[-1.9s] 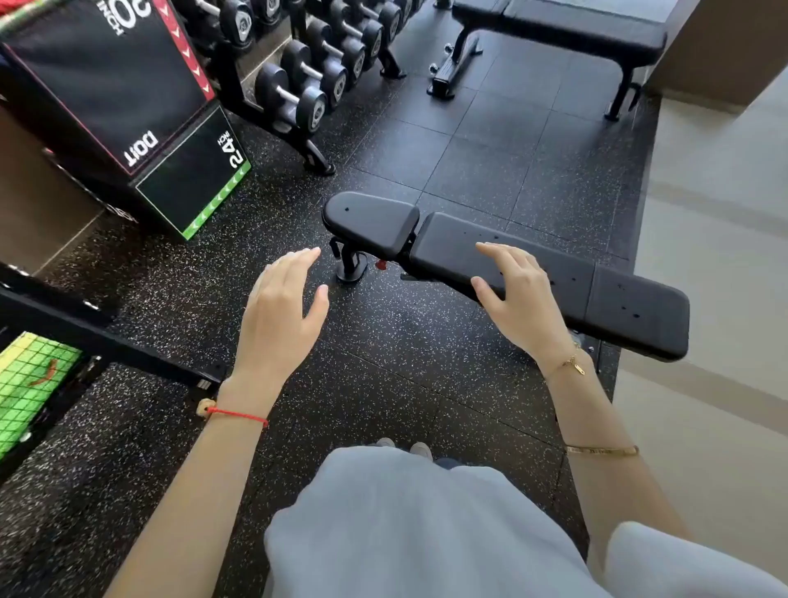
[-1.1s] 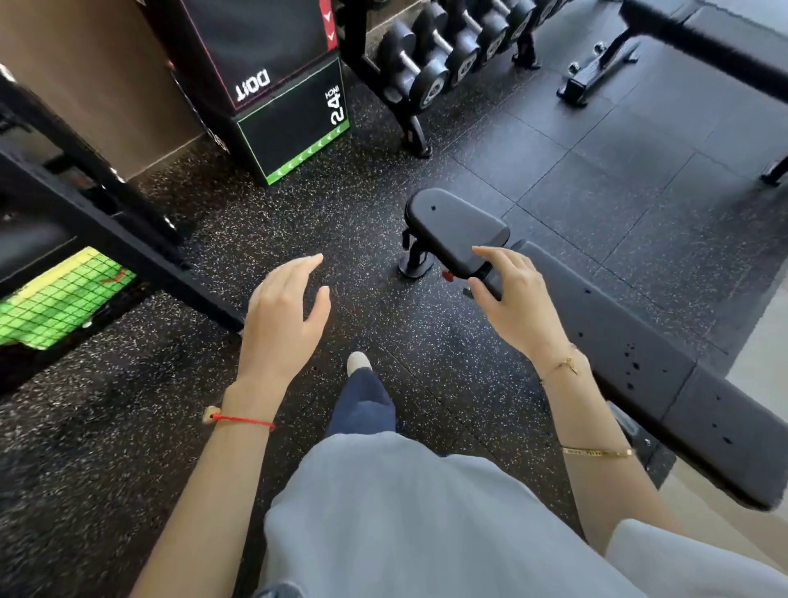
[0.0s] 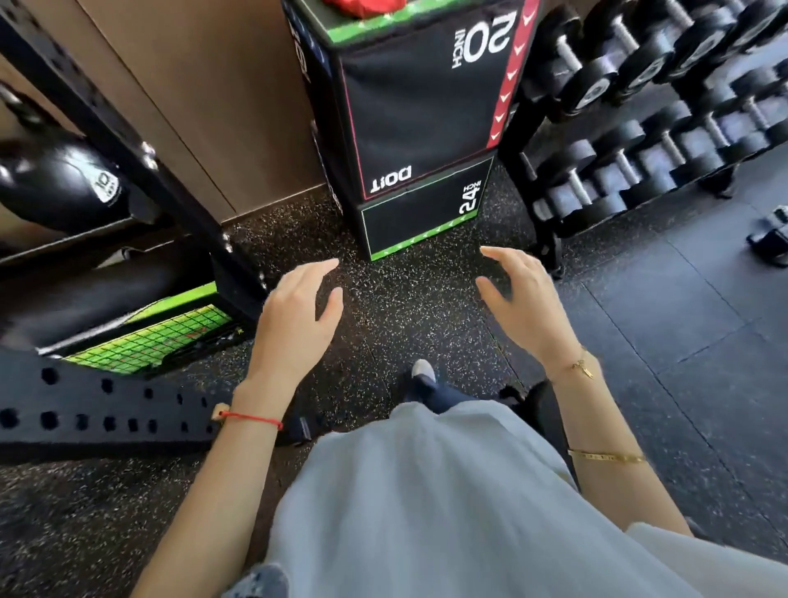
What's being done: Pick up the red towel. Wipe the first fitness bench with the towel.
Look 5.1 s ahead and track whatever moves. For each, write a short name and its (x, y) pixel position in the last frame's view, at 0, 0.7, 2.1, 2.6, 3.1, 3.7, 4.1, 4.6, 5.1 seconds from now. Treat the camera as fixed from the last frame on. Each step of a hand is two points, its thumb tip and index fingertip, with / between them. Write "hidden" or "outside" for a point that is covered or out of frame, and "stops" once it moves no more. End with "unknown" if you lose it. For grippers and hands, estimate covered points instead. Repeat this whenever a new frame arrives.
red towel: (366, 5) (366, 5) (366, 5) (360, 9) outside outside (406, 2) (417, 57) (449, 156)
left hand: (335, 289)/(334, 260) (337, 93)/(332, 78) outside (331, 14)/(323, 8) (331, 15)/(323, 7) (342, 10)/(339, 5) (352, 5)/outside (362, 33)/(372, 29) (420, 103)/(436, 103)
right hand: (482, 278)/(485, 250) (436, 86)/(434, 69) outside outside outside outside outside (421, 30)/(430, 38) (458, 133)/(467, 141)

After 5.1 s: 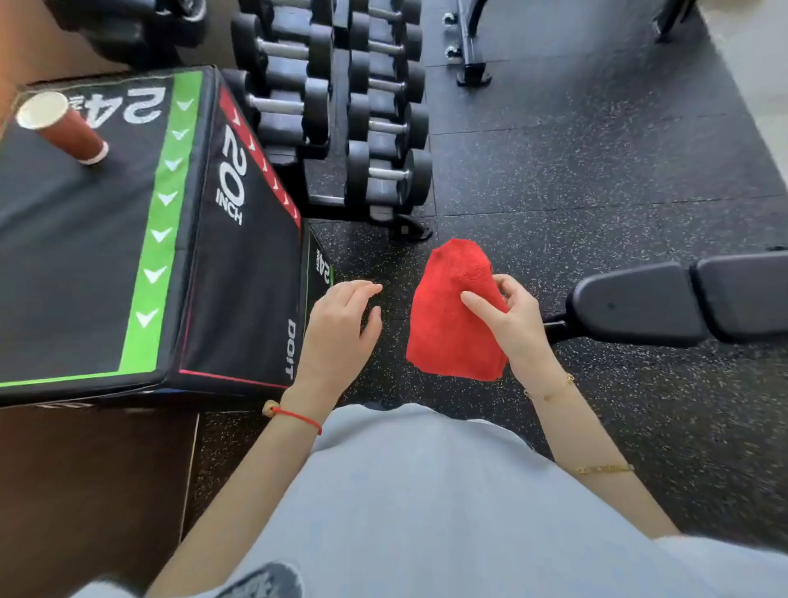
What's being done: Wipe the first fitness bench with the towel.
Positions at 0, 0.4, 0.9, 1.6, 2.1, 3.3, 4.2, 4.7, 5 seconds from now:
red towel: (456, 311) (696, 388) outside (755, 302) (666, 311) (650, 317) (643, 318) (657, 313) (676, 294)
left hand: (372, 310)/(376, 290) (576, 359)/(580, 337) (706, 377)/(709, 357) (671, 297)/(667, 284) (614, 313)/(612, 301) (590, 315)/(583, 302) (594, 313)/(590, 302) (602, 307)/(602, 297) (604, 308)/(603, 296)
right hand: (462, 295)/(471, 288) (710, 374)/(714, 366) outside (754, 291)/(759, 290) (660, 304)/(666, 298) (630, 325)/(619, 306) (621, 324)/(612, 305) (633, 318)/(627, 298) (656, 294)/(653, 275)

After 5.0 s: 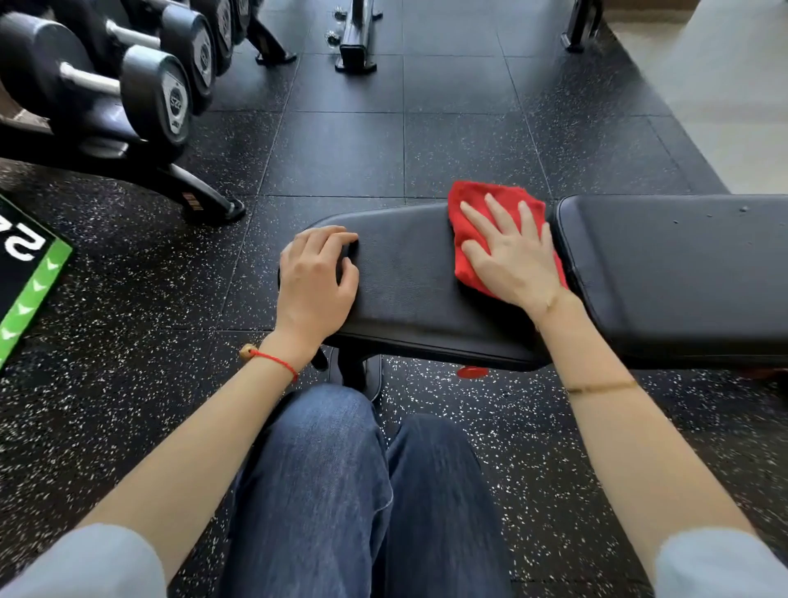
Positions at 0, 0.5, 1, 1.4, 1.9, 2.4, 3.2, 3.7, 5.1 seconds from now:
red towel: (502, 239) (461, 250) (388, 295) (451, 258) (495, 246) (492, 241) (480, 271) (499, 278) (668, 237)
left hand: (346, 261)/(350, 240) (327, 270)/(329, 252) (288, 277)/(292, 251) (351, 259)/(357, 232) (376, 268)/(382, 249) (374, 269)/(381, 247) (375, 271)/(377, 247) (376, 267)/(379, 247) (542, 288)/(542, 260)
right hand: (466, 244)/(464, 205) (424, 258)/(412, 217) (354, 325)/(332, 279) (401, 267)/(397, 224) (441, 254)/(445, 209) (449, 246)/(449, 207) (435, 292)/(433, 240) (467, 293)/(460, 246) (632, 240)/(620, 202)

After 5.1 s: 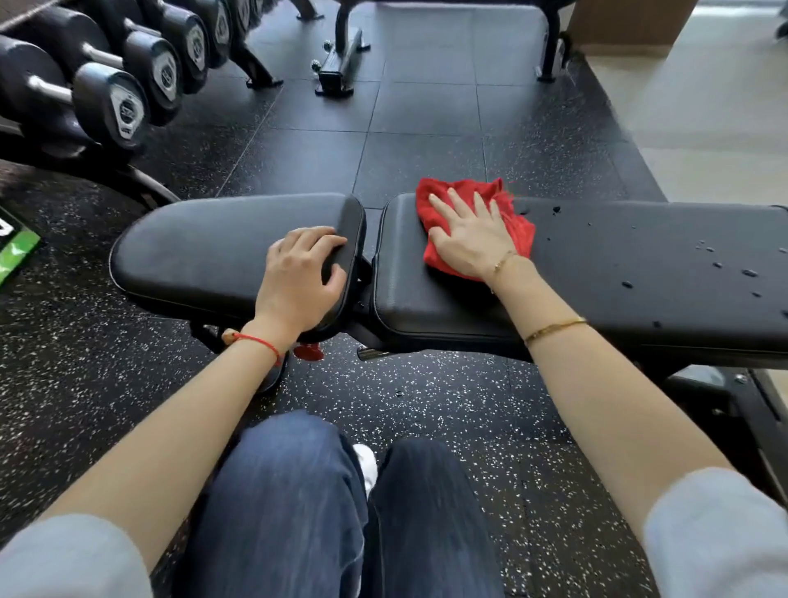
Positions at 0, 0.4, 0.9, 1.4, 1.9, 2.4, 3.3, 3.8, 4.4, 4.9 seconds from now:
red towel: (474, 228) (487, 256) (449, 266) (431, 264) (450, 235) (484, 232) (450, 275) (483, 229) (475, 221) (470, 225)
right hand: (434, 228)/(434, 195) (454, 261)/(448, 222) (415, 277)/(403, 238) (394, 276)/(380, 240) (411, 235)/(407, 201) (444, 231)/(443, 198) (414, 286)/(397, 246) (444, 224)/(440, 194) (436, 213)/(432, 186) (434, 221)/(427, 192)

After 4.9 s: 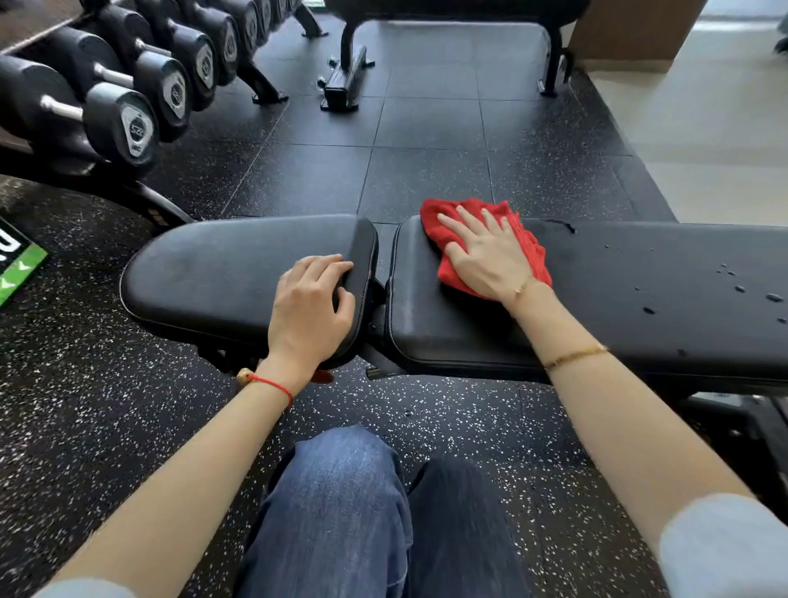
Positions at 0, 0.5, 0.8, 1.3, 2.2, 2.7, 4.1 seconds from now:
red towel: (484, 248) (450, 286) (443, 305) (447, 262) (537, 310) (532, 275) (597, 309)
left hand: (338, 291)/(346, 270) (336, 292)/(344, 270) (336, 292)/(344, 269) (336, 292)/(344, 269) (445, 285)/(444, 261) (453, 295)/(458, 275) (455, 296)/(457, 273)
right hand: (448, 244)/(440, 214) (420, 294)/(396, 271) (401, 320)/(380, 303) (403, 269)/(390, 242) (500, 320)/(483, 276) (496, 280)/(481, 241) (566, 314)/(554, 270)

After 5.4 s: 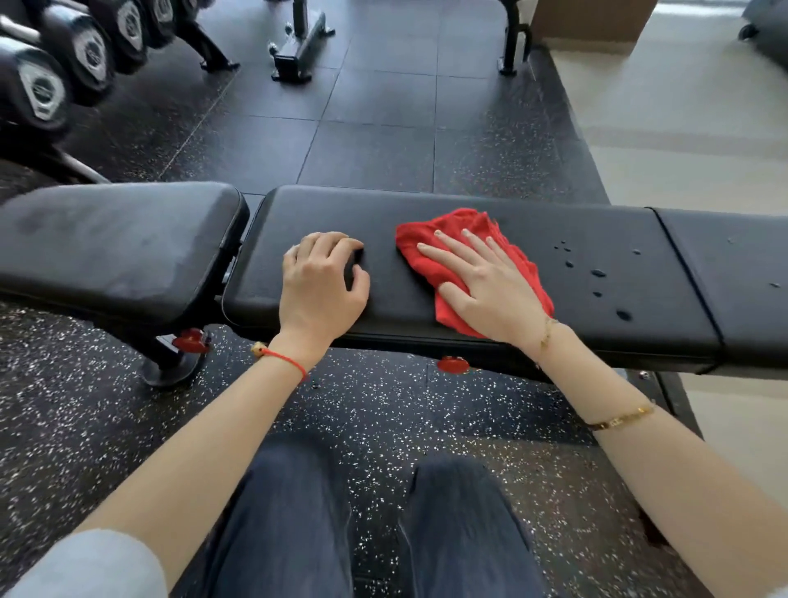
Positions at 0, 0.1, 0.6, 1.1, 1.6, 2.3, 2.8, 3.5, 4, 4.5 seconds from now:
red towel: (473, 271) (493, 255) (475, 272) (447, 246) (462, 222) (468, 220) (508, 250) (538, 260) (487, 277) (514, 240)
left hand: (353, 269)/(355, 252) (354, 270)/(355, 253) (351, 267)/(357, 251) (352, 268)/(359, 252) (354, 269)/(358, 252) (353, 268)/(358, 249) (351, 269)/(357, 250) (350, 271)/(356, 250) (351, 269)/(357, 251) (381, 267)/(374, 247)
right hand: (445, 284)/(421, 246) (464, 259)/(447, 225) (445, 290)/(417, 252) (409, 257)/(390, 224) (423, 219)/(411, 191) (429, 213)/(417, 187) (474, 253)/(458, 219) (503, 258)/(491, 223) (450, 289)/(428, 251) (476, 240)/(462, 209)

